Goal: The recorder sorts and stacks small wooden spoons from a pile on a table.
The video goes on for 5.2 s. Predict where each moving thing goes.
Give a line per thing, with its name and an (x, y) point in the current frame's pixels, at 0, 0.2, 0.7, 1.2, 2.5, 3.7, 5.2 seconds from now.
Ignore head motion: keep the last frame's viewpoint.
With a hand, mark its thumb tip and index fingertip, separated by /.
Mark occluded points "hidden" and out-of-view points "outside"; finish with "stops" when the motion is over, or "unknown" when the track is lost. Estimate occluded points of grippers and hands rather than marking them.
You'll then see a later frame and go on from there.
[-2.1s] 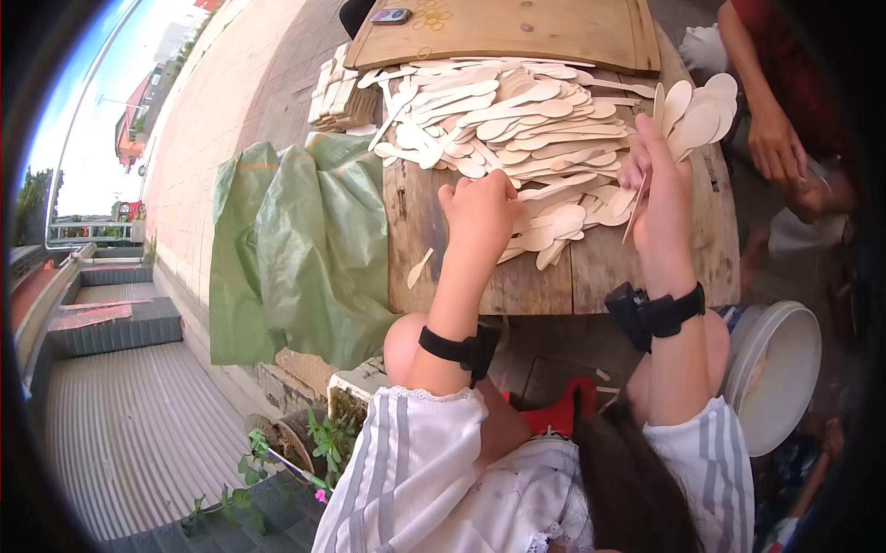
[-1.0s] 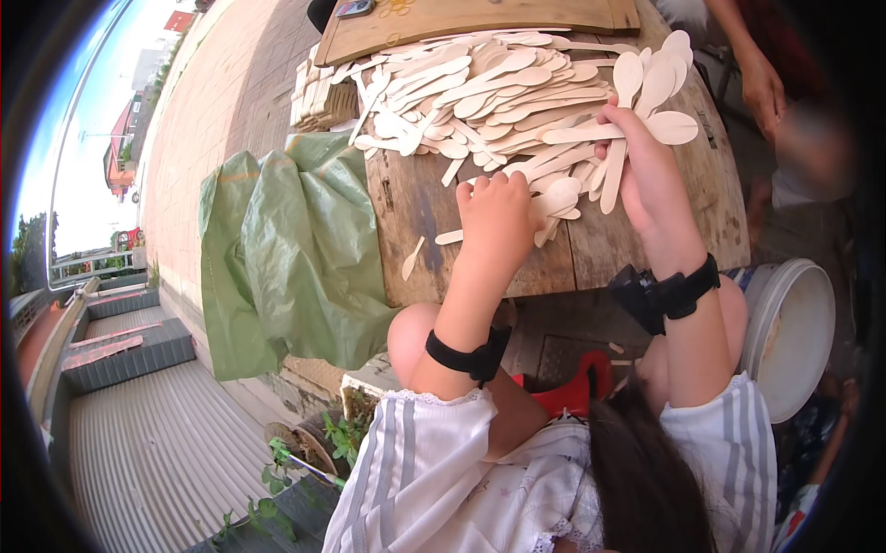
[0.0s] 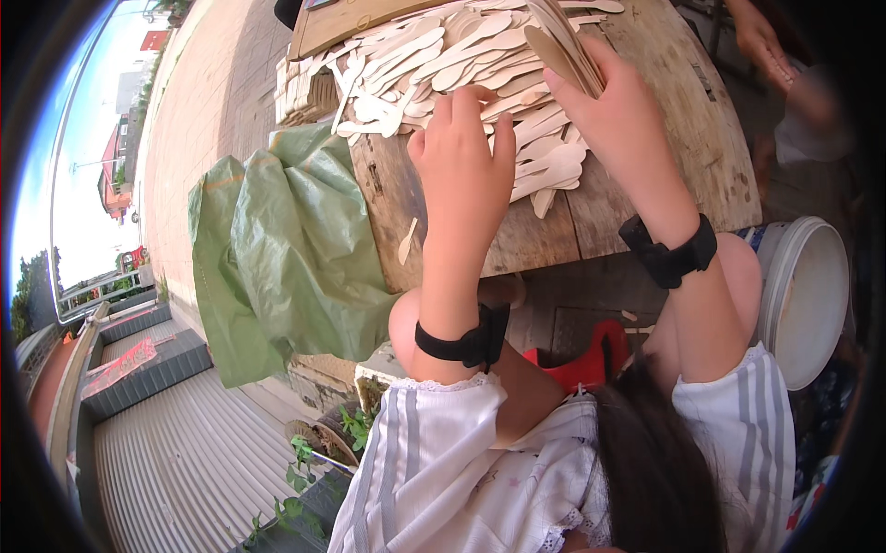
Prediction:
bundle of wooden spoons: (568, 48) (580, 51) (588, 58) (615, 61) (620, 93) (575, 60) (662, 59)
small wooden spoon: hidden (547, 178) (551, 169) (538, 110) hidden hidden hidden
left hand: (508, 125)/(489, 106) (535, 195)/(525, 176) (533, 159)/(517, 152) (539, 130)/(524, 133) (508, 163)/(492, 152) (518, 159)/(490, 162) (543, 147)/(529, 139)
right hand: (551, 77)/(563, 53) (555, 73)/(568, 52) (554, 53)/(547, 39) (573, 38)/(560, 34) (606, 32)/(606, 61) (547, 87)/(551, 87) (622, 34)/(607, 45)

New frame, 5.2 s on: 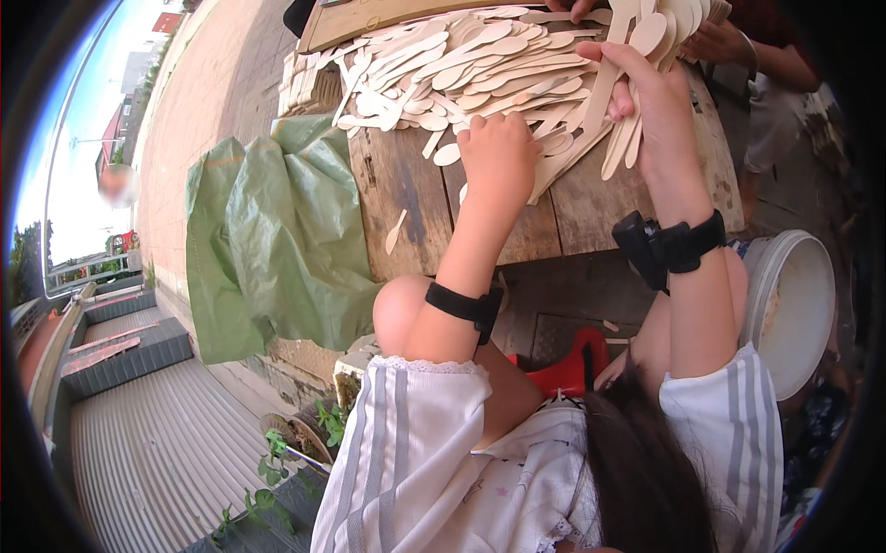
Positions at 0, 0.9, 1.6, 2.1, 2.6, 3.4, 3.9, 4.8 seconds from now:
bundle of wooden spoons: (648, 62) (640, 70) (546, 75) (518, 94) (524, 70) (617, 57) (603, 57) (555, 66)
small wooden spoon: hidden hidden hidden hidden hidden (535, 104) (546, 122) (546, 136)
left hand: (534, 148)/(521, 140) (522, 172)/(506, 151) (510, 146)/(502, 144) (525, 116)/(501, 88) (506, 93)/(519, 91) (492, 143)/(478, 145) (524, 140)/(500, 140) (490, 109)/(485, 101)
right hand: (611, 38)/(597, 48) (601, 45)/(582, 52) (530, 105)/(546, 75) (525, 126)/(525, 111) (509, 106)/(510, 98) (557, 62)/(564, 64) (543, 68)/(552, 64) (542, 82)/(547, 72)

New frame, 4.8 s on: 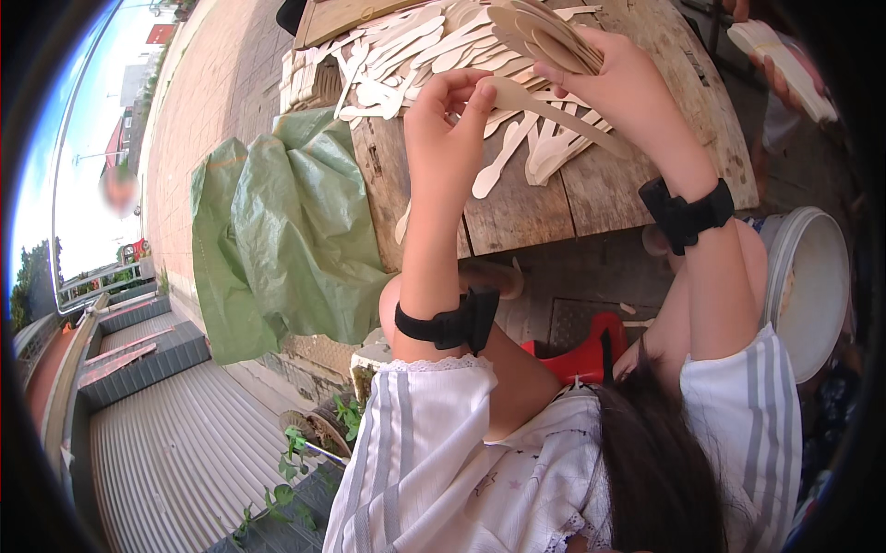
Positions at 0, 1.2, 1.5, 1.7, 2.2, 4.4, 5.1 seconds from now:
bundle of wooden spoons: (554, 41) (617, 76) (631, 75) (633, 75) (640, 74) (529, 78) (645, 115)
small wooden spoon: (504, 155) (504, 155) (504, 155) (504, 155) (504, 155) (504, 155) (486, 165)
left hand: (490, 89)/(485, 81) (549, 171)/(528, 157) (546, 159)/(526, 146) (538, 158)/(518, 148) (556, 114)/(552, 91) (483, 135)/(459, 110) (497, 154)/(478, 148)
right hand: (542, 59)/(547, 48) (568, 47)/(562, 48) (583, 36)/(575, 32) (581, 39)/(573, 33) (598, 34)/(590, 28) (522, 128)/(523, 91) (603, 53)/(599, 45)

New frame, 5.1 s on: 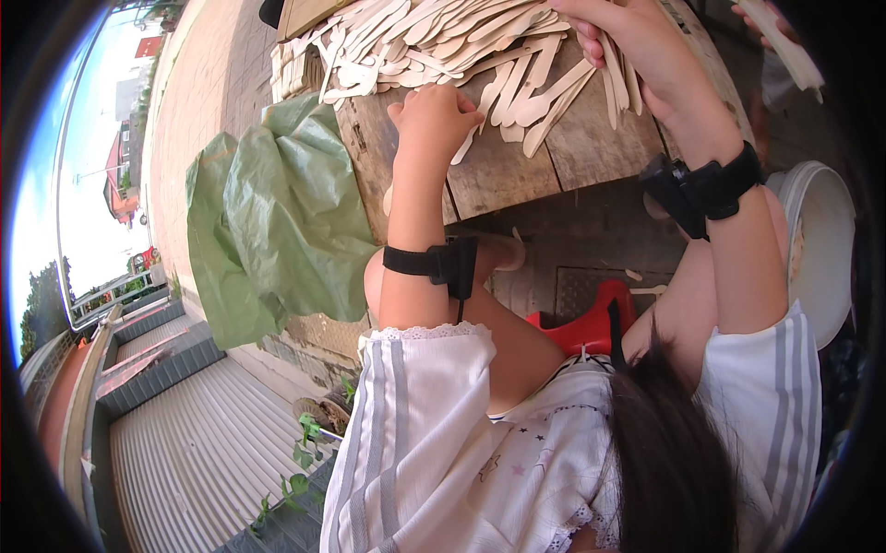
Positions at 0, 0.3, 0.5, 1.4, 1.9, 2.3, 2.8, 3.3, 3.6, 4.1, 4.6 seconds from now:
bundle of wooden spoons: (615, 55) (611, 53) (566, 13) (591, 10) (637, 50) (665, 36) outside outside (551, 10) outside (594, 2)
small wooden spoon: (471, 131) (495, 90) (506, 61) hidden hidden hidden hidden hidden hidden hidden hidden
small wooden spoon: hidden hidden hidden hidden hidden hidden (570, 19) (567, 41) hidden hidden hidden
left hand: (480, 119)/(460, 115) (479, 119)/(466, 118) (481, 94)/(473, 87) (458, 79)/(406, 66) (507, 48)/(485, 17) (541, 54)/(526, 18) (544, 48)/(533, 43) (524, 13)/(516, 9) (502, 10)/(507, 14) (532, 52)/(532, 46) (535, 49)/(531, 42)
right hand: outside outside outside outside outside outside outside (577, 16)/outside (546, 40)/(549, 31) (588, 21)/(618, 22) (602, 36)/(626, 40)

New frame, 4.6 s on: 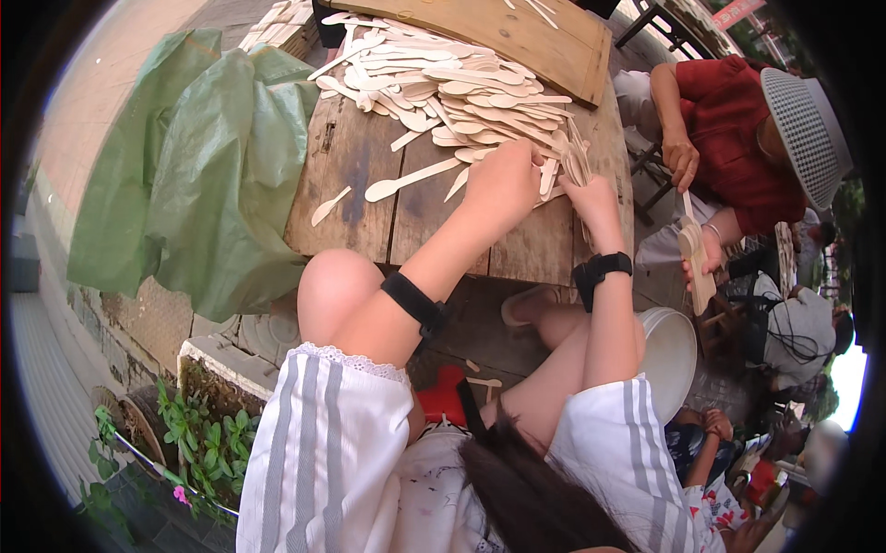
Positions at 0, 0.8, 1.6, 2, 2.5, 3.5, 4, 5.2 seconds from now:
bundle of wooden spoons: (574, 155) (581, 149) (602, 145) (649, 165) (658, 173) (632, 148) (650, 156) (593, 161)
small wooden spoon: hidden (496, 155) (569, 162) hidden hidden hidden hidden hidden
left hand: (535, 168)/(532, 161) (531, 194)/(525, 184) (566, 177)/(553, 186) (545, 210)/(533, 197) (546, 206)/(536, 191) (592, 195)/(581, 182) (437, 171)/(413, 151) (496, 145)/(480, 123)
right hand: (564, 180)/(574, 189) (555, 161)/(560, 178) (570, 142)/(559, 150) (647, 139)/(637, 143) (654, 145)/(654, 163) (611, 137)/(610, 137) (632, 141)/(632, 139) (565, 177)/(565, 174)

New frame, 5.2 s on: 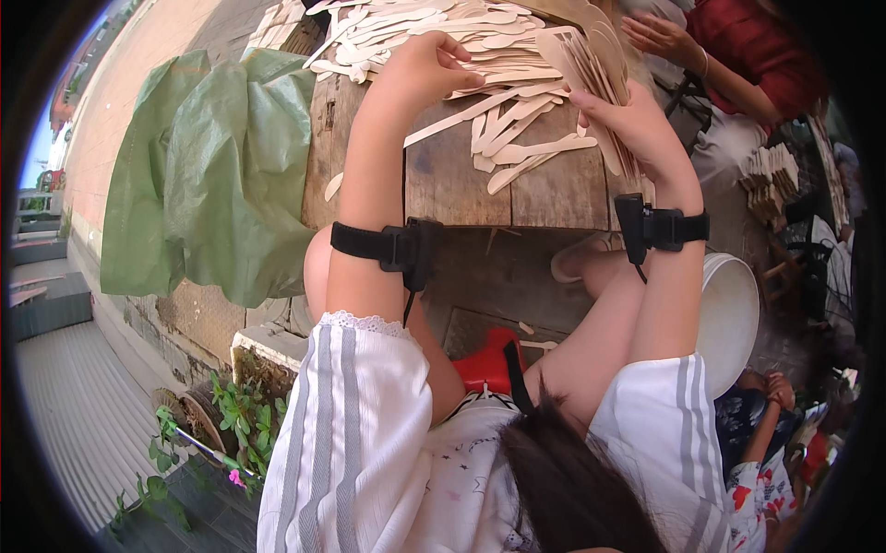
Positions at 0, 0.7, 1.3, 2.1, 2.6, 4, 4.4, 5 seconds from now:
bundle of wooden spoons: (598, 80) (693, 105) (634, 86) (651, 94) (621, 86) (664, 91) (674, 104) (654, 101)
small wooden spoon: hidden (575, 109) (586, 79) hidden hidden hidden hidden hidden
left hand: (489, 84)/(470, 66) (558, 128)/(551, 125) (589, 102)/(571, 87) (532, 85)/(520, 84) (566, 96)/(561, 102) (529, 98)/(540, 76) (534, 103)/(538, 101) (520, 131)/(527, 130)
right hand: (569, 101)/(572, 101) (681, 84)/(666, 78) (602, 53)/(608, 75) (634, 60)/(628, 70) (611, 45)/(602, 42) (635, 63)/(627, 54) (679, 74)/(671, 68) (642, 70)/(636, 70)

